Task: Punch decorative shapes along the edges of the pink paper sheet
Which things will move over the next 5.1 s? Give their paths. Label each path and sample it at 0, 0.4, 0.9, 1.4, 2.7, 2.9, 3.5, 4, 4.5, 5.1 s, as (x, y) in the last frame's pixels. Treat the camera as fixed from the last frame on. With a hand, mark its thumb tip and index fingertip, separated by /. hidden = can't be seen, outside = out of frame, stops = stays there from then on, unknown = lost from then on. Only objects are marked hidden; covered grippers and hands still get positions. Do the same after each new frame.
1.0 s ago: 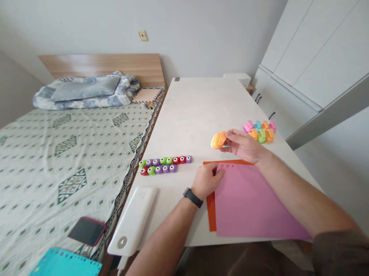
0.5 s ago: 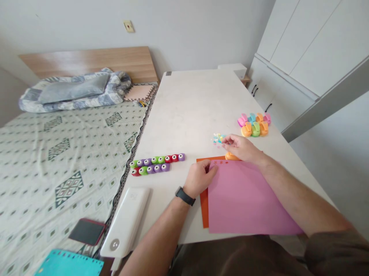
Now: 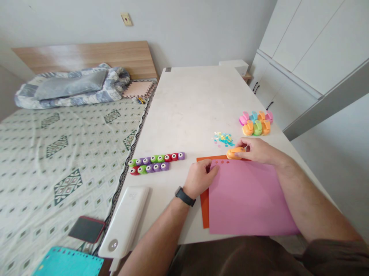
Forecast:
orange lever craft punch: (234, 153) (237, 142) (239, 139) (237, 144) (237, 152) (237, 152) (237, 150) (237, 155) (236, 159) (236, 160)
right hand: (235, 154)/(237, 152) (244, 136)/(240, 139) (248, 133)/(243, 133) (244, 145)/(239, 135) (242, 156)/(234, 144) (242, 155)/(234, 144) (242, 150)/(235, 143) (241, 155)/(232, 147) (240, 160)/(230, 150) (239, 163)/(230, 153)

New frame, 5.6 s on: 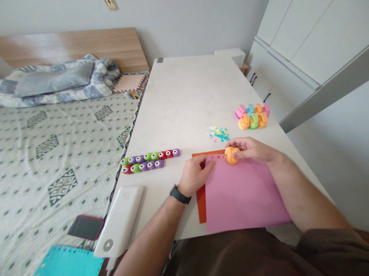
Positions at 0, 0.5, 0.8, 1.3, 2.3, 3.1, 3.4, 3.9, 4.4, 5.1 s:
orange lever craft punch: (232, 155) (232, 156) (232, 156) (232, 155) (235, 139) (227, 138) (224, 139) (229, 134) (231, 133) (227, 140)
right hand: (233, 157)/(226, 149) (233, 158)/(227, 150) (232, 157)/(227, 150) (232, 156)/(227, 150) (236, 135)/(233, 132) (232, 132)/(228, 134) (223, 146)/(224, 134) (230, 137)/(231, 128) (240, 123)/(232, 131) (232, 130)/(227, 138)

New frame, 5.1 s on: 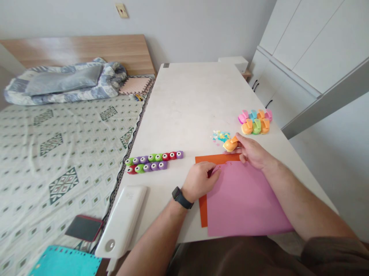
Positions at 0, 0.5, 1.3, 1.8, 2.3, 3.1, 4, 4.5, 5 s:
orange lever craft punch: (231, 144) (235, 138) (234, 157) (234, 144) (234, 142) (241, 133) stops
left hand: (219, 170)/(210, 177) (219, 170)/(210, 177) (227, 181)/(225, 187) (225, 178)/(224, 185) (224, 177)/(223, 183) (220, 170)/(212, 179) (216, 166)/(212, 174) stops
right hand: (236, 134)/(231, 142) (243, 129)/(235, 135) (235, 146)/(232, 153) (238, 135)/(234, 144) (240, 132)/(235, 141) (248, 127)/(245, 130) stops

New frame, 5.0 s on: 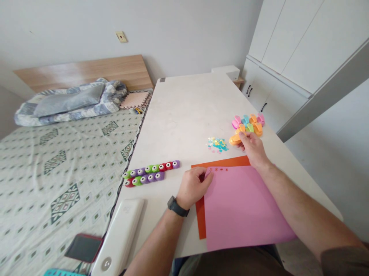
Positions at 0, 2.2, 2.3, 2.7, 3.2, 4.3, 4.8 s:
orange lever craft punch: (235, 140) hidden (272, 136) (267, 136) (266, 132) (260, 138) (260, 138)
left hand: (211, 173)/(210, 180) (211, 174)/(202, 183) stops

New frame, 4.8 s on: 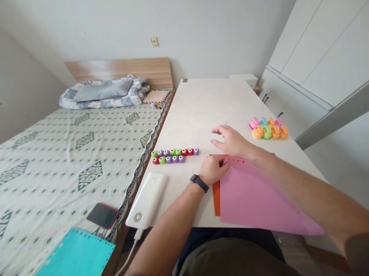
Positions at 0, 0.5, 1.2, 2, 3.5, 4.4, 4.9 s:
small purple craft punch: (196, 151) (196, 151) (196, 151) (197, 151) (238, 139) (247, 154) (247, 155)
pink paper sheet: (259, 194) (259, 194) (259, 194) (259, 194) (259, 194) (251, 189) (251, 190)
left hand: (229, 162)/(221, 169) (228, 163)/(227, 162) (228, 165)/(223, 170) (228, 164)/(226, 165) (228, 161)/(220, 168) (228, 155)/(223, 163) (228, 155)/(224, 162)
right hand: (213, 141)/(212, 134) (190, 152)/(188, 144) (195, 147)/(193, 141) (196, 153)/(194, 150) (238, 144)/(234, 135) (249, 159)/(241, 150) (247, 160)/(240, 150)

